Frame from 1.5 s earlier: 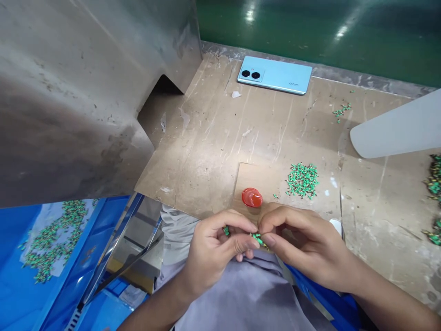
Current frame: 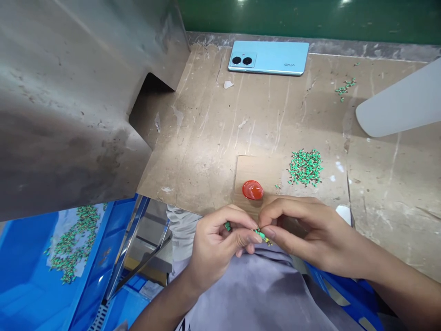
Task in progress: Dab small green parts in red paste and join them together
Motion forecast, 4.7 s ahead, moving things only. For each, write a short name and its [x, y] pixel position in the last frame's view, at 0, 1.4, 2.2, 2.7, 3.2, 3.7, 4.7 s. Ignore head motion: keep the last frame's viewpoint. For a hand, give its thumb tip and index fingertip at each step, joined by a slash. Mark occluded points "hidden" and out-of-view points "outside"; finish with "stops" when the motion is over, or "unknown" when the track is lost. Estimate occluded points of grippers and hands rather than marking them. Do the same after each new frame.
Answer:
green and brass valve part: [228, 226] [226, 231] [227, 241] [231, 236] [233, 235] [207, 212] [229, 241]
left hand: [268, 234]/[254, 233] [268, 237]/[259, 232] [253, 238]/[258, 238] [256, 238]/[251, 242] [264, 236]/[256, 225] [220, 211]/[217, 202] [253, 233]/[270, 240]
right hand: [260, 229]/[264, 239] [266, 238]/[265, 240] [283, 245]/[266, 253] [277, 240]/[265, 251] [281, 239]/[267, 247] [440, 184]/[440, 180] [278, 255]/[256, 245]

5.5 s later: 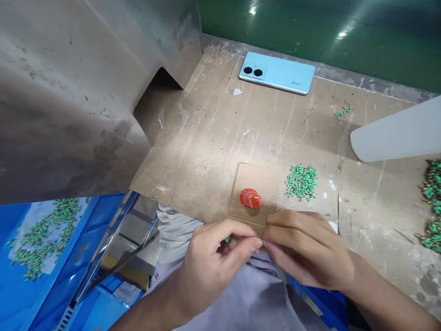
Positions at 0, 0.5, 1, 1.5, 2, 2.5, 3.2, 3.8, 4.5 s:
green and brass valve part: [227, 240] [224, 223] [234, 224] [234, 234] [227, 226] [229, 226] [241, 234] [248, 233] [252, 241]
small green pin: hidden [264, 198] [260, 198] [259, 198] [259, 198] [268, 193] [272, 195] [266, 232] [256, 238]
left hand: [257, 241]/[255, 250] [231, 225]/[237, 219] [233, 227]/[235, 229] [234, 228]/[238, 229] [236, 231]/[234, 221] [236, 230]/[231, 218] [246, 237]/[245, 235] [251, 237]/[249, 228] [268, 257]/[258, 242]
right hand: [269, 239]/[261, 244] [271, 199]/[269, 206] [270, 199]/[265, 204] [269, 198]/[264, 203] [270, 200]/[264, 203] [277, 196]/[273, 200] [281, 197]/[281, 201] [269, 229]/[273, 243] [260, 239]/[261, 247]

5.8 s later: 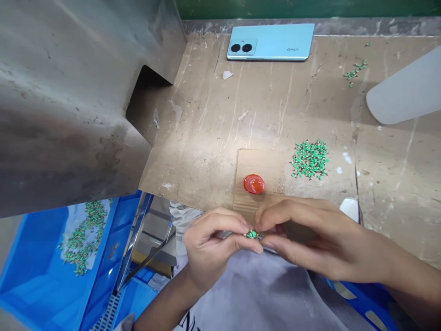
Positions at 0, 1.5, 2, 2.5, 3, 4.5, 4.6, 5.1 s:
green and brass valve part: [251, 234] [258, 246] [257, 245] [254, 238] [253, 238] [255, 243] stops
left hand: [271, 243]/[249, 237] [281, 268]/[258, 246] [277, 262]/[255, 248] [275, 258]/[253, 236] [253, 242]/[261, 236] [256, 249]/[262, 247] [256, 252]/[263, 246] [257, 247]/[260, 255]
right hand: [268, 242]/[262, 242] [273, 240]/[264, 256] [267, 247]/[266, 257] [267, 242]/[261, 247] [280, 250]/[260, 249] [291, 258]/[260, 256] [287, 256]/[262, 256] [285, 254]/[262, 258]

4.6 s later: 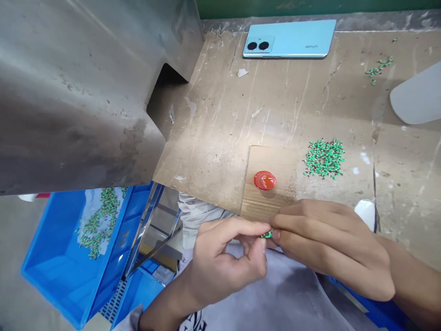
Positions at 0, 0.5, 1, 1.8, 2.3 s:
left hand: [265, 243]/[274, 236] [267, 238]/[270, 244] [265, 232]/[268, 233] [263, 234]/[264, 237] [277, 241]/[249, 227]
right hand: [297, 247]/[271, 246] [296, 245]/[272, 249] [276, 241]/[283, 254] [287, 246]/[277, 250] [276, 232]/[267, 230]

